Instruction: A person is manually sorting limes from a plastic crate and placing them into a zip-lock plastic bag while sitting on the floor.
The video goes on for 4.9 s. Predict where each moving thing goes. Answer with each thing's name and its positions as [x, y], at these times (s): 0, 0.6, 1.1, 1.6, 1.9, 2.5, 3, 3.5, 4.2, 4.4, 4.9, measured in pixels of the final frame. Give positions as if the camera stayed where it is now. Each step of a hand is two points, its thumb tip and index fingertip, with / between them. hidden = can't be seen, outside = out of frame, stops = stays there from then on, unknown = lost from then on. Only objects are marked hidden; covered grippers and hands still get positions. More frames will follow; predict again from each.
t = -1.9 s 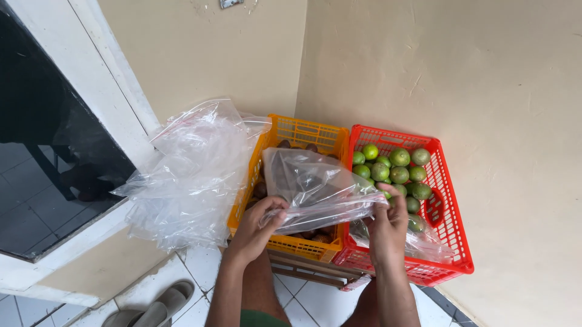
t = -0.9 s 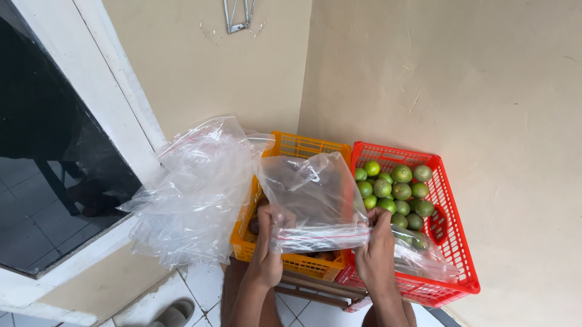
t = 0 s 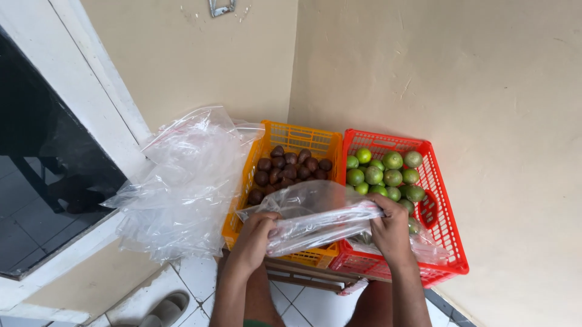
clear zip-lock bag: [314, 218] [307, 186] [305, 200] [321, 213] [317, 214] [339, 214] [325, 212] [301, 191] [293, 178] [296, 174] [299, 184]
left hand: [273, 224]/[285, 224] [256, 208]/[258, 216] [251, 213]/[252, 220] [266, 205]/[277, 212] [247, 212]/[278, 210] [289, 235]/[302, 220] [296, 223]/[263, 221] [267, 179]/[256, 174] [286, 190]/[282, 185] [275, 182]/[282, 166] [280, 190]/[275, 158]
right hand: [370, 208]/[359, 204] [372, 216]/[365, 214] [357, 233]/[354, 217] [361, 230]/[366, 223] [368, 211]/[355, 212] [389, 210]/[383, 207] [359, 206]/[388, 193] [331, 193]/[353, 149] [313, 177]/[298, 158] [294, 183]/[285, 180] [293, 201]/[282, 192]

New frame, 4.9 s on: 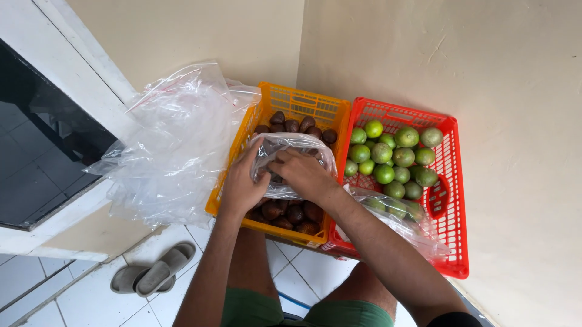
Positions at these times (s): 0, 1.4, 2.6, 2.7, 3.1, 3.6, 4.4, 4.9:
bright green lime: [384, 174] hidden [394, 139] [369, 134] [262, 163] [270, 158] hidden hidden
left hand: [266, 173]/[263, 136] [261, 164]/[264, 151] [261, 164]/[263, 147] [260, 166]/[262, 146] [248, 167]/[256, 141] [245, 167]/[248, 134] [247, 166]/[249, 133] [249, 166]/[253, 133]
right hand: [285, 181]/[273, 170] [324, 126]/[318, 118] [399, 150]/[393, 125] [369, 142]/[356, 116] [261, 177]/[252, 155] [271, 169]/[264, 147] [263, 178]/[256, 163] [267, 169]/[258, 167]

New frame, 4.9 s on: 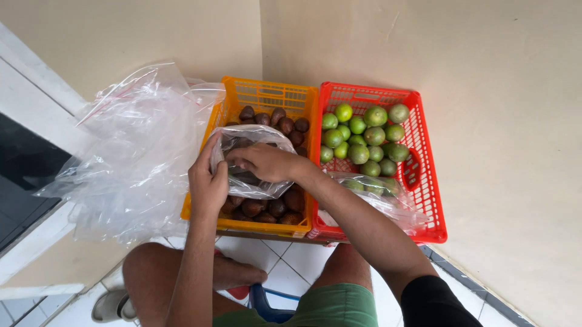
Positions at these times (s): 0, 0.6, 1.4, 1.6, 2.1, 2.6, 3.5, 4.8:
green lime: [358, 154] [358, 154] [358, 154] [358, 154] [358, 154] [357, 142] [356, 127] [255, 158]
green lime: [333, 138] [330, 136] [238, 162] [231, 160] [232, 154] [233, 155] [229, 158] [225, 159]
left hand: [221, 165]/[220, 130] [225, 163]/[228, 132] [215, 167]/[218, 135] [216, 166]/[218, 131] [219, 165]/[220, 129] [229, 156]/[233, 131] [229, 159]/[228, 134] [223, 165]/[224, 133]
right hand: [240, 165]/[231, 165] [327, 149]/[331, 121] [245, 170]/[236, 152] [239, 166]/[226, 152] [241, 163]/[230, 150] [350, 160]/[353, 141] [351, 143]/[354, 117] [257, 169]/[255, 139]

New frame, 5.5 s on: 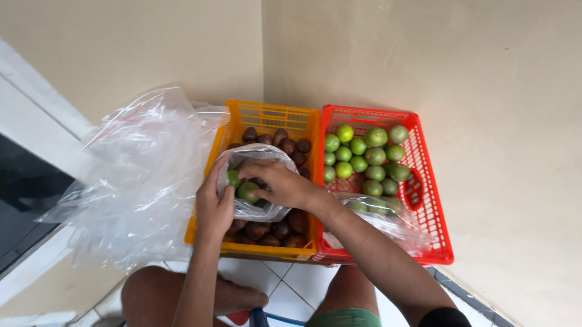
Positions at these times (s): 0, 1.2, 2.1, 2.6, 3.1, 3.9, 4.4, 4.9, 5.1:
yellow-green lime: [344, 170] [318, 138] [247, 173] [248, 177] [244, 180] [250, 178] stops
right hand: [249, 194]/[238, 174] [319, 149]/[318, 124] [257, 182]/[241, 162] [259, 186]/[244, 167] [282, 173]/[266, 158] [374, 164]/[371, 158] [329, 187]/[326, 166] [332, 189]/[330, 171] [333, 189]/[330, 171]

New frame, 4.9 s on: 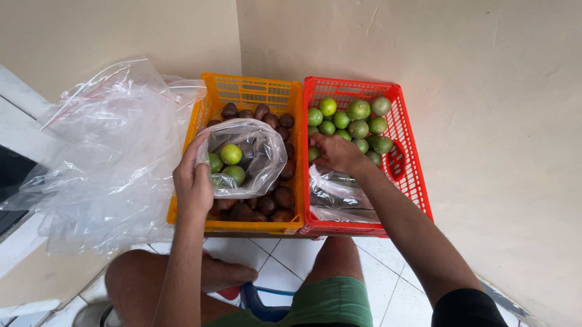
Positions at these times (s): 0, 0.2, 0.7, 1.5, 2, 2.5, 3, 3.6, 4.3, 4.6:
clear zip-lock bag: [242, 159] [241, 158] [238, 158] [230, 161] stops
bright green lime: [220, 182] [218, 182] [217, 182] [213, 183] [213, 185] stops
yellow-green lime: [231, 154] [229, 154] [226, 154] [230, 154] [229, 154] [226, 151] [225, 151] [225, 151] [220, 154] [217, 154]
small green lime: [313, 153] [313, 153] [313, 153] [313, 153] [313, 153] [313, 153] [315, 153] [319, 141] [316, 125] [318, 121]
left hand: [203, 169]/[209, 131] [203, 169]/[209, 132] [195, 167]/[204, 132] [180, 167]/[189, 131] [179, 168]/[186, 130] [183, 169]/[190, 131] stops
right hand: [316, 164]/[314, 145] [317, 164]/[314, 146] [319, 165]/[313, 148] [318, 164]/[311, 147] [318, 164]/[312, 148] [318, 164]/[312, 149] [318, 162]/[314, 146] [321, 147]/[321, 133] [318, 132]/[322, 111] [321, 128]/[325, 109]

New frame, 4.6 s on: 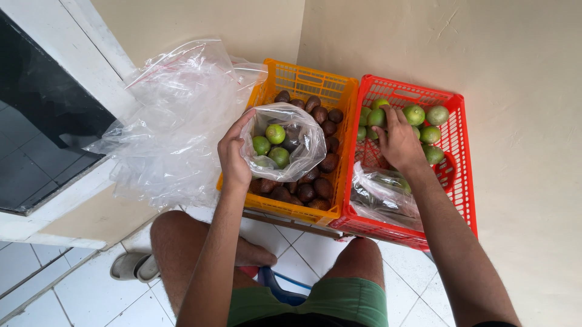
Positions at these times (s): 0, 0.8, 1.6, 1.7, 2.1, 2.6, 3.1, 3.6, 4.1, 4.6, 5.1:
clear zip-lock bag: [282, 143] [282, 143] [284, 143] [286, 143] [284, 137] [294, 116] [296, 109] [289, 114] [294, 123] [294, 134] [288, 121]
green lime: [279, 157] [278, 156] [278, 158] [280, 158] [285, 161] [287, 147] [283, 139] [281, 140] [281, 155] [271, 173] [268, 171]
bright green lime: [263, 163] [263, 161] [264, 164] [265, 164] [255, 167] [258, 145] [262, 137] [260, 140] [263, 157] [250, 167] [248, 165]
green lime: [261, 145] [259, 143] [261, 145] [261, 146] [268, 147] [276, 128] [278, 119] [275, 125] [280, 138] [271, 152] [270, 150]
yellow-green lime: [275, 134] [270, 130] [274, 134] [275, 135] [288, 139] [297, 126] [298, 120] [298, 124] [304, 138] [298, 156] [296, 153]
small green lime: [376, 117] [281, 138] [294, 145] [294, 146] [306, 149] [312, 141] [310, 137] [309, 134] [321, 146] [317, 168] [314, 165]
left hand: [243, 143]/[255, 110] [244, 142]/[257, 110] [250, 145]/[259, 110] [251, 148]/[258, 111] [231, 125]/[248, 90] [259, 96]/[255, 93] [254, 83]/[249, 88] [235, 98]/[226, 95] [230, 92]/[225, 94] [245, 92]/[238, 96] [227, 74]/[230, 81]
right hand: [375, 126]/[382, 107] [290, 147]/[274, 125] [299, 124]/[296, 118] [302, 125]/[303, 92] [320, 105]/[317, 108] [335, 93]/[333, 90] [338, 107]/[332, 99] [343, 96]/[345, 86] [344, 108]/[347, 97] [354, 111]/[357, 108] [355, 80]/[357, 84]

